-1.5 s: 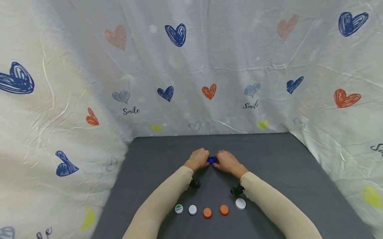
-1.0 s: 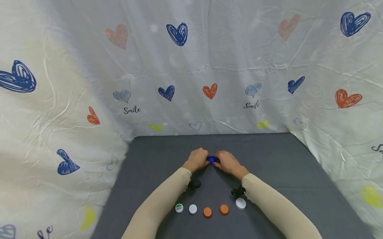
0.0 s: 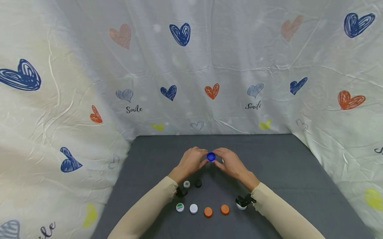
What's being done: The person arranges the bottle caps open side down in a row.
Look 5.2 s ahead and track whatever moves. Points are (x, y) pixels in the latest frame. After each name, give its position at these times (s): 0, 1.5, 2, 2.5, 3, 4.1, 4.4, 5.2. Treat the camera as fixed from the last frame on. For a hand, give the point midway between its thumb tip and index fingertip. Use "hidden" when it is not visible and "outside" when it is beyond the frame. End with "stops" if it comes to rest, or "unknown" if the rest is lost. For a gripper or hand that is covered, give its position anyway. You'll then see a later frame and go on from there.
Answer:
blue bottle cap: (211, 157) (208, 164) (207, 166) (207, 165) (210, 166) (213, 180) stops
left hand: (207, 157) (203, 166) (203, 167) (203, 167) (205, 166) (209, 182) (208, 184) (208, 174)
right hand: (211, 157) (208, 166) (209, 167) (209, 167) (212, 167) (213, 181) (213, 182) (218, 174)

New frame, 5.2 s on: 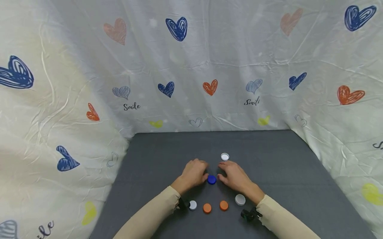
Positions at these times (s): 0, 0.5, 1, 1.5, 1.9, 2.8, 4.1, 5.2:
white bottle cap: (225, 157) (225, 157) (225, 157) (226, 157) (224, 157) (218, 161) (213, 166) (225, 166)
left hand: (206, 172) (215, 157) (218, 155) (220, 158) (220, 158) (215, 161) (209, 166) (220, 167)
right hand: (217, 171) (226, 157) (228, 160) unknown

